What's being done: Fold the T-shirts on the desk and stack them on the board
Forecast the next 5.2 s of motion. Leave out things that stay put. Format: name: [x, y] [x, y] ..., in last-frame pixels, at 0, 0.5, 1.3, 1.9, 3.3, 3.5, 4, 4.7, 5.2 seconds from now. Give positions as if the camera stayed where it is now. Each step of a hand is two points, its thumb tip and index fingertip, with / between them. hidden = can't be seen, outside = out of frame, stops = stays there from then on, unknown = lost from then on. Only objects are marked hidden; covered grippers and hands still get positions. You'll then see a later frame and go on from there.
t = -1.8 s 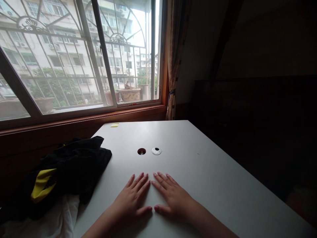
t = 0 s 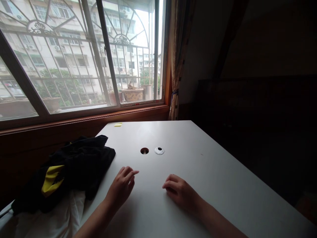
black T-shirt with yellow and white print: [58, 177] [58, 177] [57, 175] [148, 185] [160, 184] [161, 185] [162, 187] [170, 192] [182, 196]
left hand: [132, 176]/[140, 173] [113, 162]/[117, 158] [87, 160]/[88, 156] [151, 216]/[159, 202] [136, 190]/[136, 195] [134, 180]/[137, 175] [132, 189]/[136, 172] [127, 216]/[135, 201] [134, 187]/[141, 185]
right hand: [169, 189]/[163, 191] [169, 190]/[163, 192] [169, 190]/[163, 192] [175, 177]/[171, 169] [206, 165]/[198, 159] [183, 176]/[173, 165] [186, 185]/[175, 179] [236, 169]/[235, 166] [224, 159]/[220, 158]

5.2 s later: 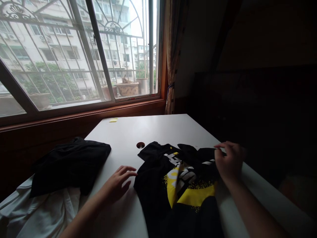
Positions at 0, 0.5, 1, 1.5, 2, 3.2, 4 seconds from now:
black T-shirt with yellow and white print: [177, 186] [176, 181] [170, 174] [155, 161] [153, 160] [161, 180] [154, 188]
left hand: [130, 181]/[137, 179] [134, 184]/[139, 183] [117, 167]/[119, 165] [112, 166]/[112, 166] [120, 176]/[127, 164] [96, 129]/[100, 130] [139, 176]/[139, 165]
right hand: [218, 150]/[214, 149] [170, 212]/[166, 215] [156, 224]/[155, 209] [175, 175]/[166, 169] [184, 161]/[179, 157] [215, 112]/[207, 114] [166, 173]/[163, 162]

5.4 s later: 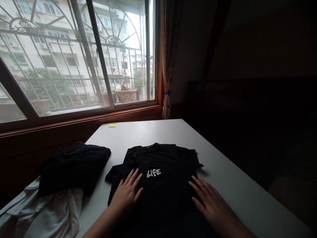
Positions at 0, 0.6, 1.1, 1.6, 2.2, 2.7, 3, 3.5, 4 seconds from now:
left hand: [143, 188]/[143, 174] [148, 199]/[148, 181] [125, 170]/[125, 162] [117, 164]/[119, 166] [117, 166]/[117, 162] [144, 161]/[140, 153] [138, 159]/[134, 152] [145, 158]/[140, 151] [143, 156]/[138, 149]
right hand: [193, 200]/[189, 182] [202, 210]/[199, 191] [201, 185]/[198, 183] [187, 161]/[187, 156] [194, 167]/[196, 160] [165, 161]/[164, 154] [169, 154]/[170, 148] [163, 153]/[166, 147] [190, 150]/[191, 146]

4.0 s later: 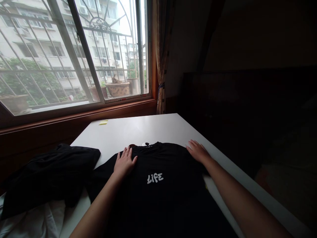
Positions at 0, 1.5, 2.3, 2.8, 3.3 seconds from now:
black T-shirt with yellow and white print: [156, 190] [153, 189] [149, 186] [146, 180] [145, 176]
left hand: [137, 156]/[132, 148] [132, 157]/[132, 150] [127, 156]/[125, 149] [127, 150]/[125, 144] [128, 147]/[125, 142]
right hand: [187, 146]/[187, 142] [161, 152]/[160, 146] [152, 152]/[154, 144] [150, 147]/[153, 140] [150, 144]/[153, 137]

